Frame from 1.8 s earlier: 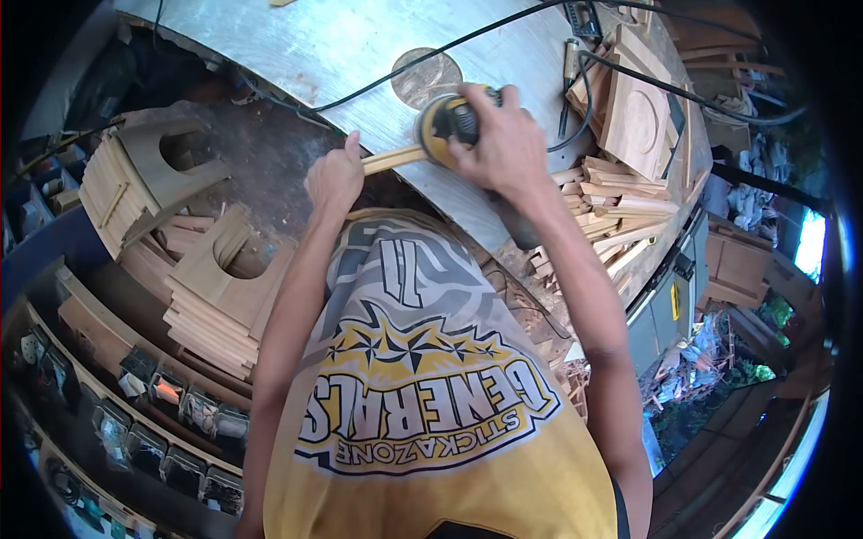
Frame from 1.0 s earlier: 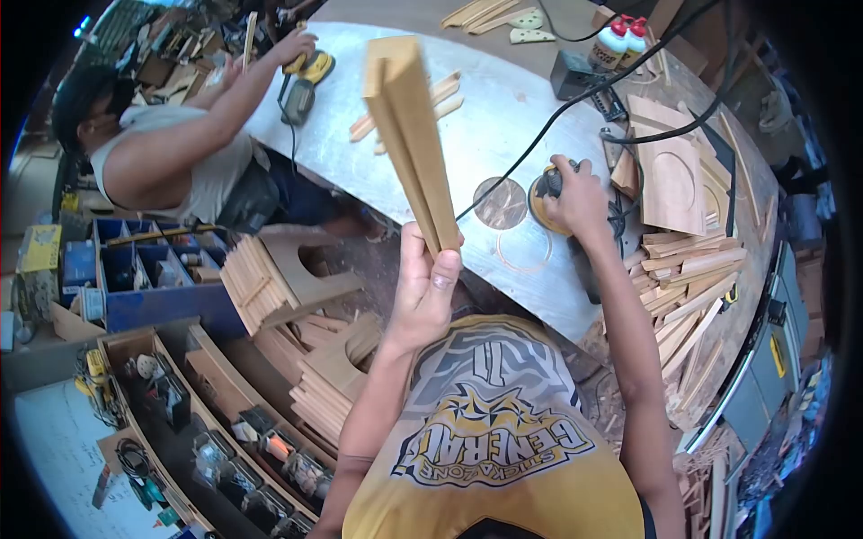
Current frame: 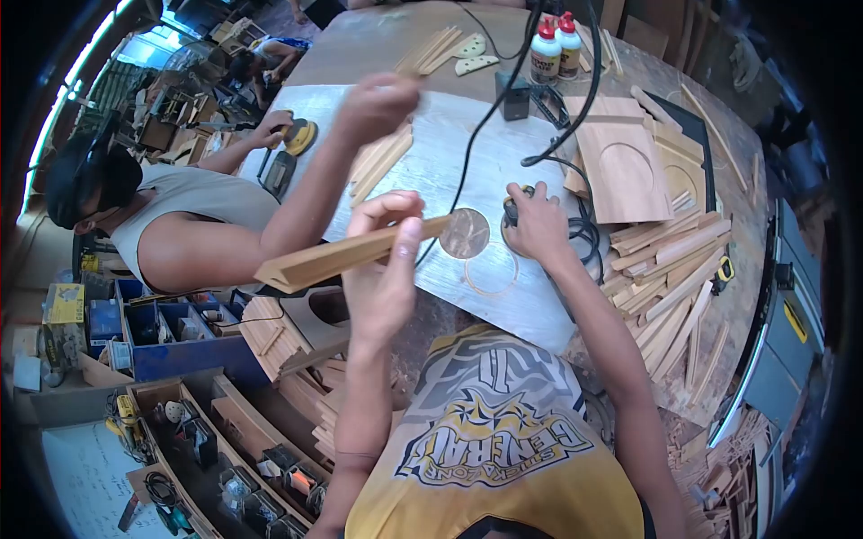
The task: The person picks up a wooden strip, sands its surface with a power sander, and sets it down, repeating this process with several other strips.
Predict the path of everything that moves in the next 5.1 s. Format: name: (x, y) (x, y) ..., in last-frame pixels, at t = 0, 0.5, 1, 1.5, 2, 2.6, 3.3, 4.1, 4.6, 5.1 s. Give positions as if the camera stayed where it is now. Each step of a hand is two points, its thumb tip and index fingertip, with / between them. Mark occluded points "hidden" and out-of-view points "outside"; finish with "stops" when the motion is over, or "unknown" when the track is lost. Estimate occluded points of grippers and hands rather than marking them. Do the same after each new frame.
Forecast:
yellow and black power sander: (520, 220) (520, 223) (529, 232) (487, 267) (429, 287) (420, 294) (489, 268) (501, 260) (509, 251) (512, 248)
grooved wooden strip: (357, 251) (448, 291) (421, 290) (430, 295) (426, 295) (418, 295) (365, 305) (300, 319) (419, 314) (445, 317)
left hand: (415, 219)/(406, 196) (472, 292)/(462, 289) (369, 287)/(385, 291) (382, 289)/(398, 302) (388, 285)/(400, 301) (386, 286)/(399, 301) (324, 307)/(339, 322) (227, 358)/(262, 365) (393, 317)/(395, 314) (424, 335)/(425, 334)
right hand: (518, 223)/(513, 188) (519, 227)/(522, 204) (527, 231)/(524, 194) (490, 266)/(482, 228) (439, 290)/(423, 259) (433, 296)/(414, 268) (497, 270)/(484, 241) (502, 261)/(498, 225) (509, 251)/(510, 217) (510, 246)/(510, 210)

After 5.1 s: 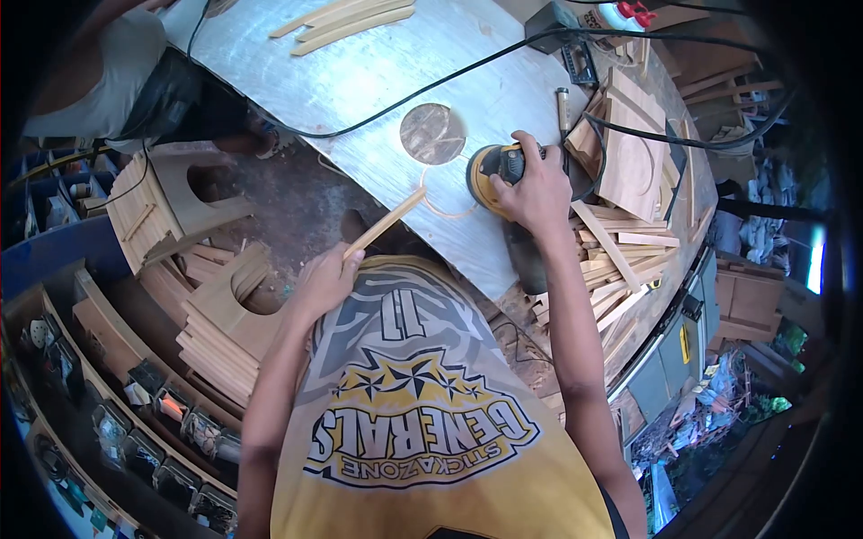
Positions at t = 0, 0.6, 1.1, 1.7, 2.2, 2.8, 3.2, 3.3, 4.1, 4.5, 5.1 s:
yellow and black power sander: (500, 177) (463, 167) (429, 183) (479, 179) (433, 174) (411, 177) (401, 188) (400, 191) (508, 148) (531, 164) (546, 129)
grooved wooden strip: (378, 229) (396, 214) (393, 209) (386, 205) (385, 203) (383, 204) (384, 202) (388, 200) (463, 170) (631, 269) hidden
left hand: (347, 247)/(345, 245) (375, 206)/(363, 229) (376, 190)/(362, 219) (360, 191)/(347, 220) (366, 184)/(354, 211) (374, 179)/(362, 209) (376, 176)/(366, 209) (373, 182)/(363, 214) (401, 226)/(387, 218) (605, 279)/(596, 278) (449, 61)/(450, 46)
right hand: (499, 173)/(518, 135) (474, 167)/(482, 118) (436, 186)/(430, 143) (485, 182)/(483, 139) (443, 178)/(438, 135) (419, 187)/(405, 142) (413, 196)/(398, 154) (410, 197)/(396, 156) (506, 127)/(517, 95) (508, 129)/(521, 113) (531, 136)/(552, 108)

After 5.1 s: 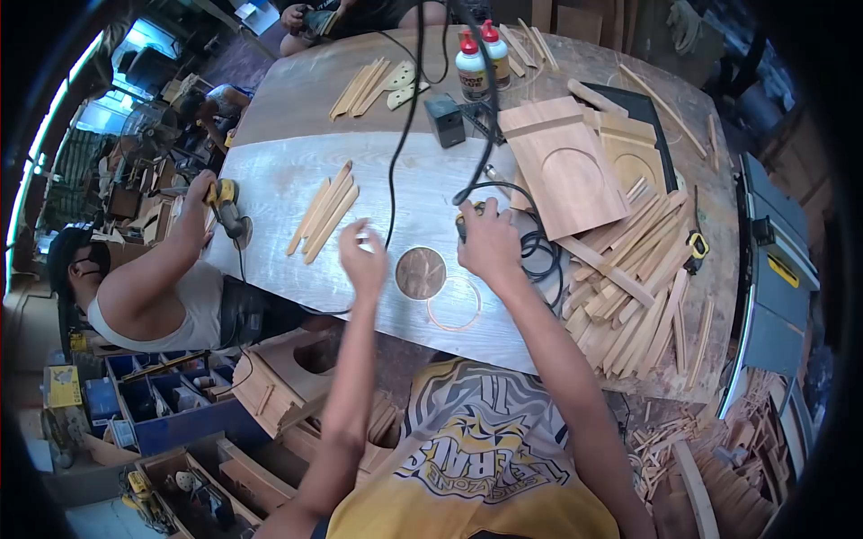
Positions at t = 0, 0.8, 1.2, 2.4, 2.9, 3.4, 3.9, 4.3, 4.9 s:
yellow and black power sander: (472, 224) (452, 251) (472, 287) (401, 341) (407, 322) (407, 327) (458, 282) (423, 306) (401, 333)
grooved wooden strip: hidden (306, 252) (430, 332) (413, 331) (421, 336) (433, 346) (420, 344) (423, 343) (418, 336)
left hand: (375, 232)/(368, 222) (305, 273)/(319, 268) (407, 344)/(415, 357) (407, 329)/(421, 349) (413, 331)/(422, 350) (415, 331)/(425, 354) (398, 347)/(406, 366) (404, 343)/(411, 359) (401, 328)/(422, 341)
right hand: (465, 239)/(465, 204) (452, 249)/(458, 215) (475, 291)/(465, 255) (404, 351)/(390, 325) (406, 340)/(394, 311) (415, 334)/(396, 309) (460, 279)/(449, 249) (432, 305)/(419, 275) (408, 339)/(393, 312)

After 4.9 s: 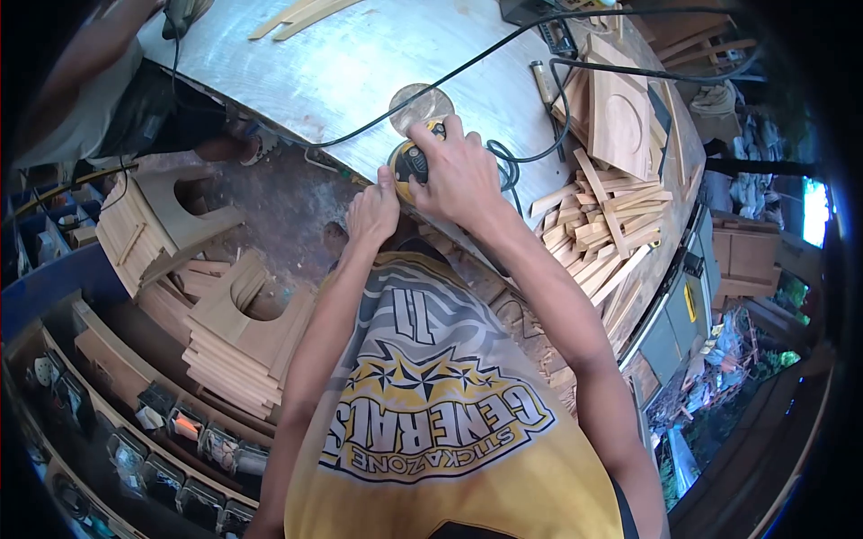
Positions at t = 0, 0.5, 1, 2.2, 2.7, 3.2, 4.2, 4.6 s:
yellow and black power sander: (414, 164) (491, 117) (504, 120) (501, 143) (477, 151) (420, 170) (518, 146) (447, 155)
grooved wooden strip: (392, 182) (371, 150) (333, 152) (421, 177) (407, 183) (406, 197) (401, 184) (400, 188)
left hand: (384, 163)/(385, 192) (361, 187)/(357, 198) (394, 121)/(382, 97) (393, 193)/(382, 207) (388, 181)/(378, 204) (391, 182)/(382, 208) (373, 175)/(362, 198) (381, 176)/(368, 198)
right hand: (417, 175)/(417, 133) (490, 109)/(502, 74) (510, 108)/(521, 77) (501, 130)/(519, 98) (485, 144)/(495, 102) (424, 166)/(424, 126) (516, 133)/(529, 100) (446, 154)/(453, 111)

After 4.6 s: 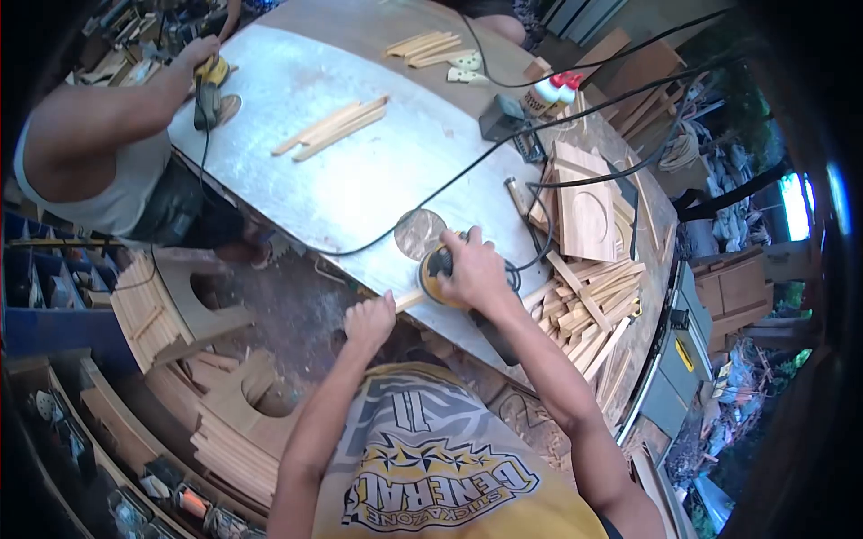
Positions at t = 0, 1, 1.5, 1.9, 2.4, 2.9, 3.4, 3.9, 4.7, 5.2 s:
yellow and black power sander: (444, 274) (430, 277) (487, 241) (423, 276) (433, 277) (395, 278) (451, 253) (469, 244) (501, 260) (498, 228)
grooved wooden strip: (406, 300) (400, 297) (397, 292) (394, 292) (398, 267) (393, 283) (388, 299) (532, 266) (642, 292) hidden
left hand: (390, 291)/(378, 309) (383, 289)/(374, 307) (370, 293)/(363, 313) (379, 280)/(375, 302) (381, 278)/(370, 297) (376, 275)/(379, 302) (368, 317)/(361, 326) (513, 300)/(517, 291) (631, 304)/(626, 293) (637, 301)/(631, 291)
right hand: (443, 273)/(447, 236) (433, 271)/(436, 235) (487, 234)/(494, 198) (422, 275)/(423, 238) (431, 273)/(433, 236) (396, 280)/(392, 244) (445, 248)/(450, 215) (456, 233)/(463, 205) (486, 237)/(487, 222) (486, 226)/(497, 205)

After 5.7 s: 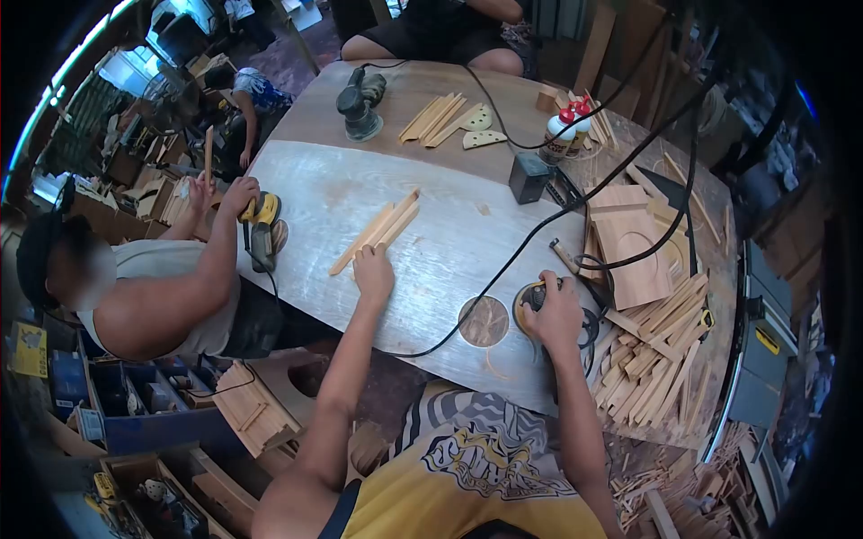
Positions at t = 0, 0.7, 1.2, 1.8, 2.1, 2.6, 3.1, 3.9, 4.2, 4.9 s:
yellow and black power sander: (534, 307) (527, 314) (532, 326) (472, 378) (463, 386) (469, 379) (472, 385) (499, 361) (475, 381) (516, 373)
grooved wooden strip: (392, 230) (400, 252) (464, 378) (457, 391) (458, 392) (461, 395) (467, 398) (470, 391) (473, 397) (483, 392)
left hand: (385, 253)/(381, 245) (386, 276)/(391, 271) (446, 392)/(445, 396) (447, 377)/(449, 395) (453, 376)/(454, 394) (452, 380)/(454, 397) (455, 382)/(457, 398) (453, 383)/(452, 400) (463, 374)/(463, 392) (461, 374)/(464, 388)
right hand: (529, 302)/(544, 274) (518, 311)/(529, 280) (529, 323)/(528, 289) (477, 380)/(464, 347) (468, 389)/(454, 357) (474, 381)/(462, 349) (477, 383)/(465, 352) (504, 359)/(499, 324) (480, 383)/(470, 352) (517, 371)/(515, 336)

